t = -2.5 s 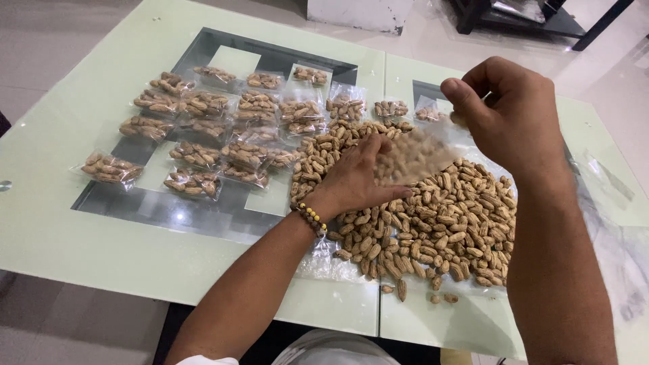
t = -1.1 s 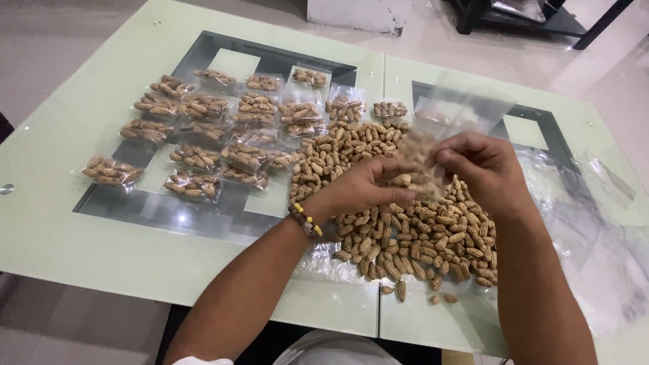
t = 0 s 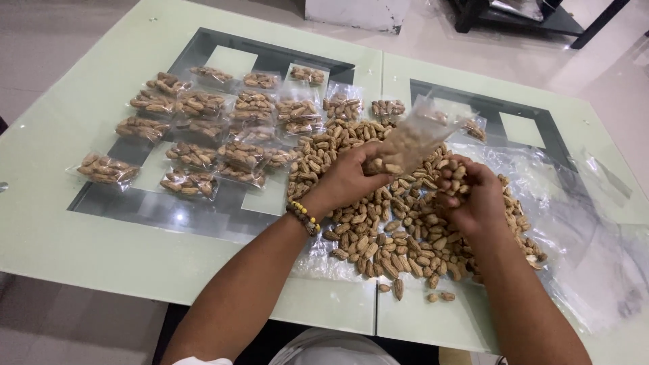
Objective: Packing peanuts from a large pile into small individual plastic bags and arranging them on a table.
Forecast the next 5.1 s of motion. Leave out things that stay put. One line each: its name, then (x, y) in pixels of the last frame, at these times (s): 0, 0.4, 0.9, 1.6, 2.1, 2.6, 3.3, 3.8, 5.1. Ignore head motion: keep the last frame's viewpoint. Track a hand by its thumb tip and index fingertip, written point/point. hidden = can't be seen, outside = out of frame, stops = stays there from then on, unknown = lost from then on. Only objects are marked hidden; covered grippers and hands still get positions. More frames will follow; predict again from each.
small clear bag of peanuts: (408, 144) (421, 157) (423, 165) (397, 139) (396, 146) (397, 148) stops
handful of peanuts: (453, 179) (505, 154) hidden hidden hidden hidden hidden hidden hidden
left hand: (392, 180)/(393, 151) (394, 188)/(398, 169) (402, 199)/(406, 173) (397, 166)/(396, 159) (388, 152)/(392, 151) (393, 165)/(395, 159) (390, 161)/(388, 155) (380, 151)/(389, 146) (385, 155)/(387, 150)
right hand: (467, 165)/(451, 160) (529, 117)/(514, 136) (461, 91)/(477, 109) (404, 167)/(400, 162) (393, 164)/(395, 160) (391, 167)/(393, 166) (392, 169)/(392, 161) (406, 162)/(402, 156) (409, 155)/(402, 152)

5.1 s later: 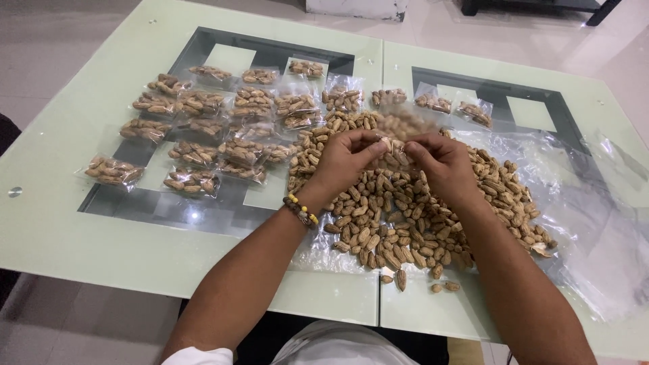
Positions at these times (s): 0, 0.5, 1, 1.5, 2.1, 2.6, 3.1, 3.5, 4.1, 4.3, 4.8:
small clear bag of peanuts: (398, 142) (397, 143) (398, 141) (399, 138) (398, 138) (398, 138) (343, 108) (251, 118) stops
left hand: (383, 146)/(386, 141) (388, 149)/(390, 142) (386, 149)/(389, 136) (389, 146)/(390, 128) (389, 145)/(391, 131) (387, 145)/(390, 133) (331, 106)/(328, 84) (228, 105)/(232, 107) (411, 235)/(415, 189) (417, 311)/(436, 273) (403, 290)/(404, 289)
right hand: (409, 145)/(402, 142) (404, 146)/(399, 155) (393, 158)/(395, 149) (396, 153)/(397, 150) (400, 148)/(399, 148) (403, 149)/(400, 148) (416, 143)/(411, 131) (429, 138)/(426, 128) (482, 165)/(478, 154) (439, 266)/(437, 235) (434, 301)/(424, 278)

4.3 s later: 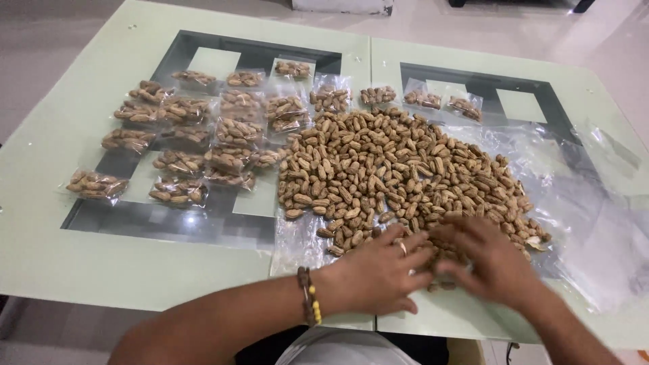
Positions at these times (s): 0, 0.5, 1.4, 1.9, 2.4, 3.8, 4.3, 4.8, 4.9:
small clear plastic bag: hidden hidden hidden hidden hidden hidden hidden (595, 129) (523, 130)
left hand: (414, 311)/(431, 272) (399, 290)/(400, 289) (393, 230)/(397, 212) (359, 265)/(371, 200) (395, 269)/(407, 207) (423, 289)/(430, 240) (412, 268)/(428, 246) (404, 251)/(421, 240) (418, 245)/(425, 212)
right hand: (434, 263)/(431, 232) (431, 298)/(421, 275) (422, 222)/(417, 196) (472, 276)/(481, 203) (420, 253)/(426, 190) (606, 197)/(624, 184) unknown

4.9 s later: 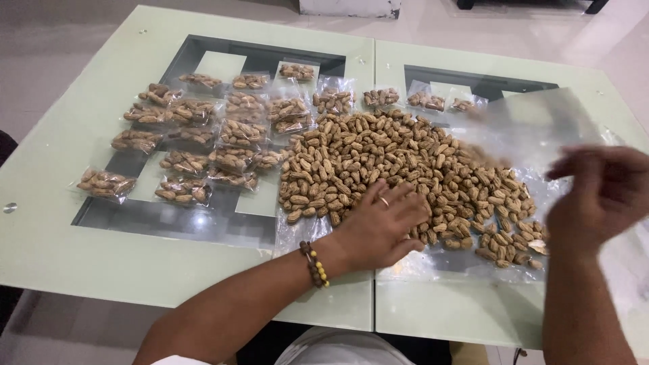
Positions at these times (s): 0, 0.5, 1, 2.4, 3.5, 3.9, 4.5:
small clear plastic bag: (527, 132) (435, 160) (413, 179) (423, 223) (389, 165) (395, 174) (413, 184)
left hand: (419, 246)/(427, 213) (383, 179)/(386, 166) (382, 170)/(359, 135) (391, 236)/(425, 188) (365, 193)/(371, 127) (373, 200)/(383, 136) (391, 214)/(393, 148)
right hand: (587, 158)/(596, 158) (482, 175)/(487, 161) (463, 175)/(466, 191) (426, 226)/(422, 210) (405, 199)/(402, 189) (471, 161)/(464, 162) (460, 119)/(453, 127)

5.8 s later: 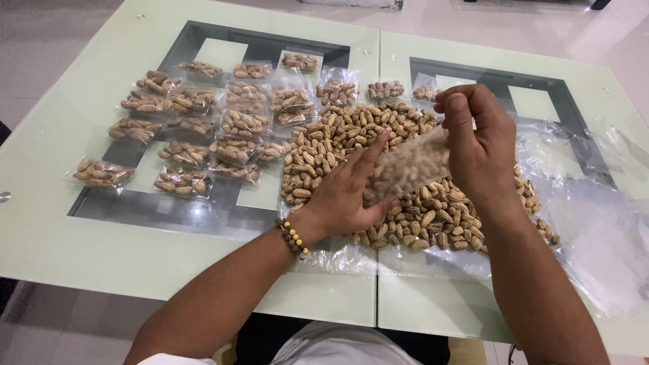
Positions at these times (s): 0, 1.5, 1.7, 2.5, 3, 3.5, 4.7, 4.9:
small clear plastic bag: (411, 165) (377, 128) (339, 98) (375, 138) (403, 149) (401, 156) (375, 138) (361, 145)
left hand: (397, 204)/(388, 130) (376, 169)/(372, 144) (354, 148)/(351, 129) (371, 182)/(377, 165) (379, 192)/(385, 180) (381, 199)/(383, 192) (382, 158)/(380, 145) (371, 151)/(374, 148)
right hand: (459, 93)/(438, 98) (402, 145)/(397, 119) (388, 172)/(380, 149) (396, 186)/(385, 174) (474, 90)/(483, 76) (431, 120)/(423, 98) (391, 162)/(395, 159) (388, 168)/(389, 166)

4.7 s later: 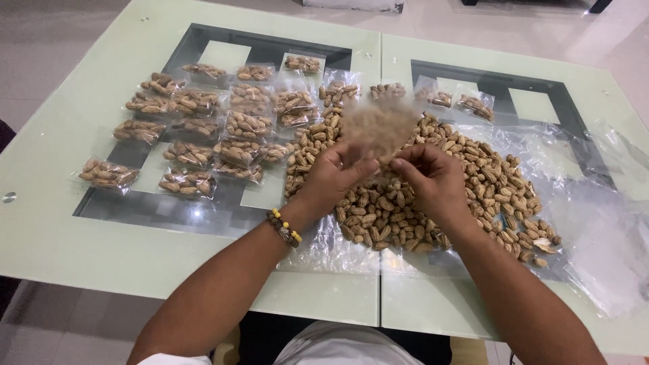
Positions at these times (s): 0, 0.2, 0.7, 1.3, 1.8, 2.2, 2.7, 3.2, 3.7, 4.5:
small clear plastic bag: (377, 140) (364, 147) (377, 151) (402, 151) (401, 168) (404, 155) (401, 150) (392, 161) (368, 182) (386, 154)
left hand: (384, 160)/(383, 147) (374, 153)/(376, 150) (376, 159)/(372, 159) (385, 169)/(391, 167) (371, 161)/(385, 152) (380, 172)/(391, 166) (372, 164)/(387, 156) (364, 167)/(374, 160) (356, 161)/(364, 160) (373, 164)/(373, 158)
right hand: (393, 164)/(397, 161) (390, 170)/(391, 168) (382, 184)/(379, 173) (388, 174)/(387, 165) (377, 175)/(371, 163) (390, 172)/(386, 163) (388, 169)/(383, 158) (391, 171)/(385, 159) (376, 197)/(379, 171) (393, 175)/(390, 164)

